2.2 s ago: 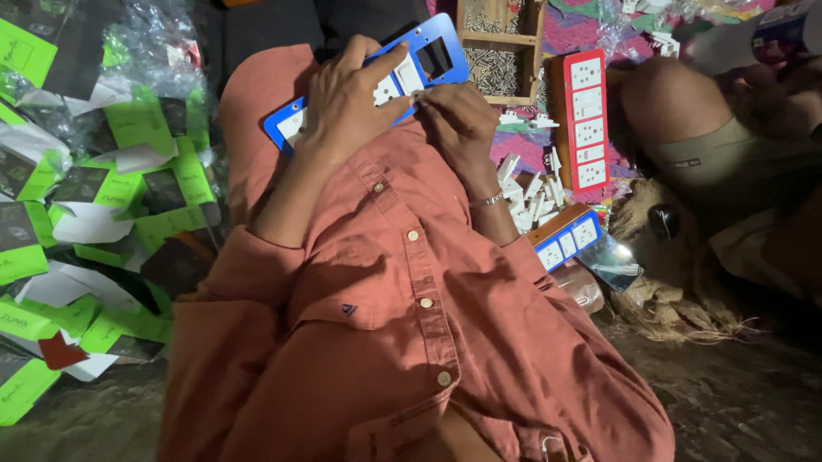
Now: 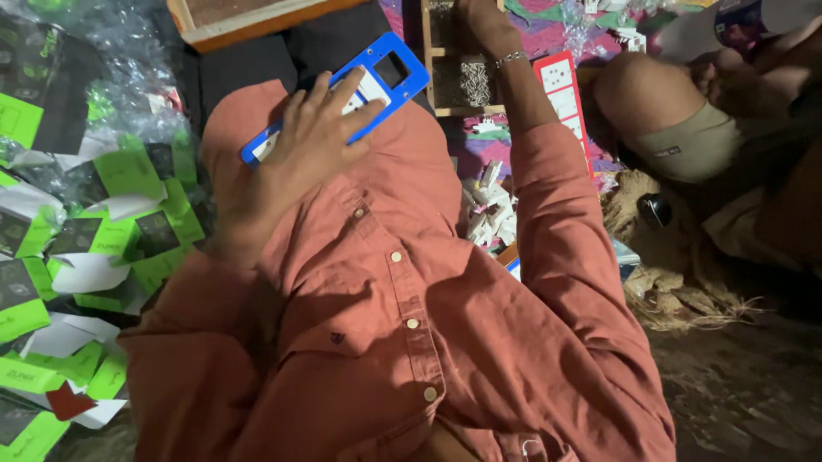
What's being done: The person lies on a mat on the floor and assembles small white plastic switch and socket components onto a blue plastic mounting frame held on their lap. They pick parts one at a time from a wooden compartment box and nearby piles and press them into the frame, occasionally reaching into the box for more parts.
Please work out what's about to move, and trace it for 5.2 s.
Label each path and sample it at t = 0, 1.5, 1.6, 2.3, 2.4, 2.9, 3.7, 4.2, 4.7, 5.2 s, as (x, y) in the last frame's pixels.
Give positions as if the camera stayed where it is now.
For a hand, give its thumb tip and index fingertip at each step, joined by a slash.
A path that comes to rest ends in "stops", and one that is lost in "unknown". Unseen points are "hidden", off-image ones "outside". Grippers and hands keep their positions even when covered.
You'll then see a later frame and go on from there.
blue switchboard plate with white sockets: (339, 103) (360, 96) (359, 96) (360, 96) (361, 98) (361, 97) (366, 100) stops
left hand: (369, 136)/(381, 99) (362, 76)/(370, 45) (361, 76)/(369, 44) (365, 79)/(375, 56) (367, 81)/(377, 53) (364, 79)/(376, 56) (368, 78)/(383, 63) stops
right hand: (442, 18)/(449, 15) (387, 57)/(393, 55) (387, 55)/(393, 52) (384, 55)/(390, 54) (387, 53)/(392, 50) (383, 61)/(388, 54) (386, 67)/(389, 56) (387, 68)/(391, 57) (385, 57)/(393, 53) (390, 61)/(396, 56)

